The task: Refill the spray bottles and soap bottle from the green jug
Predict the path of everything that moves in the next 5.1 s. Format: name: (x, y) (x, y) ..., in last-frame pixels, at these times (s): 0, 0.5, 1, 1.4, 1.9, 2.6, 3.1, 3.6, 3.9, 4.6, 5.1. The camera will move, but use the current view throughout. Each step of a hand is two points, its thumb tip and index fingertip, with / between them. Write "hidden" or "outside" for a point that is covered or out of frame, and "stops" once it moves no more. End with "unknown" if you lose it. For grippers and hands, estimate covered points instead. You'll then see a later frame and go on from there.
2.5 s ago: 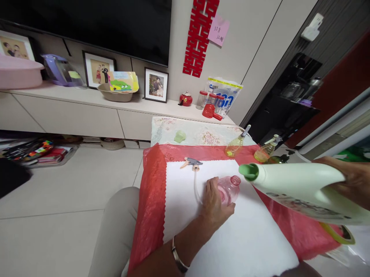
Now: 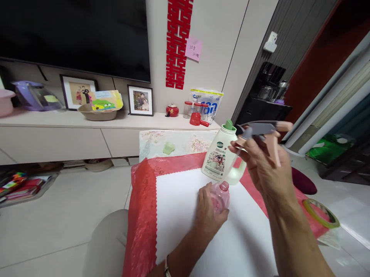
clear pink spray bottle: (219, 198) (219, 198) (217, 200) (219, 200) (220, 198) (225, 205) (224, 205) (226, 205) stops
grey and pink spray trigger head: (261, 131) (249, 160) (231, 183) (232, 184) (229, 184) (224, 185) (222, 183) (221, 181) (221, 181) (222, 179) (223, 178)
left hand: (222, 211)/(212, 184) (221, 211)/(212, 184) (221, 208)/(211, 184) (223, 203)/(217, 183) (226, 192)/(223, 180) (227, 192)/(224, 183) (223, 189)/(223, 181) (232, 193)/(226, 184) (231, 189)/(224, 179) (225, 186)/(221, 181) (225, 184)/(223, 180)
right hand: (244, 139)/(242, 136) (237, 168)/(237, 162) (226, 188)/(224, 176) (230, 188)/(228, 176) (230, 189)/(225, 182) (228, 191)/(225, 185) (227, 189)/(227, 184) (229, 190)/(228, 184) (230, 191)/(228, 184) (231, 189)/(229, 189) (226, 189)/(224, 183)

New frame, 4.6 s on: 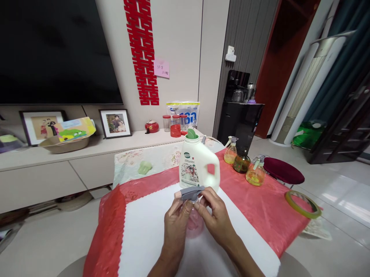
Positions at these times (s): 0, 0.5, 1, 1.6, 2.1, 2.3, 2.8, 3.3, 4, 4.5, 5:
left hand: (192, 200)/(191, 195) (189, 199)/(191, 193) (196, 205)/(191, 198) (194, 202)/(192, 196) (189, 201)/(188, 198) (189, 202)/(187, 196) (190, 202)/(189, 198) (190, 202)/(187, 198) (190, 202)/(191, 195) (198, 201)/(194, 193) (203, 204)/(194, 195)
right hand: (197, 203)/(196, 203) (192, 204)/(192, 197) (193, 208)/(191, 196) (197, 203)/(190, 195) (194, 205)/(191, 197) (194, 204)/(190, 197) (193, 205)/(189, 200) (191, 205)/(187, 198) (187, 218)/(187, 194) (188, 222)/(186, 200) (188, 223)/(184, 201)

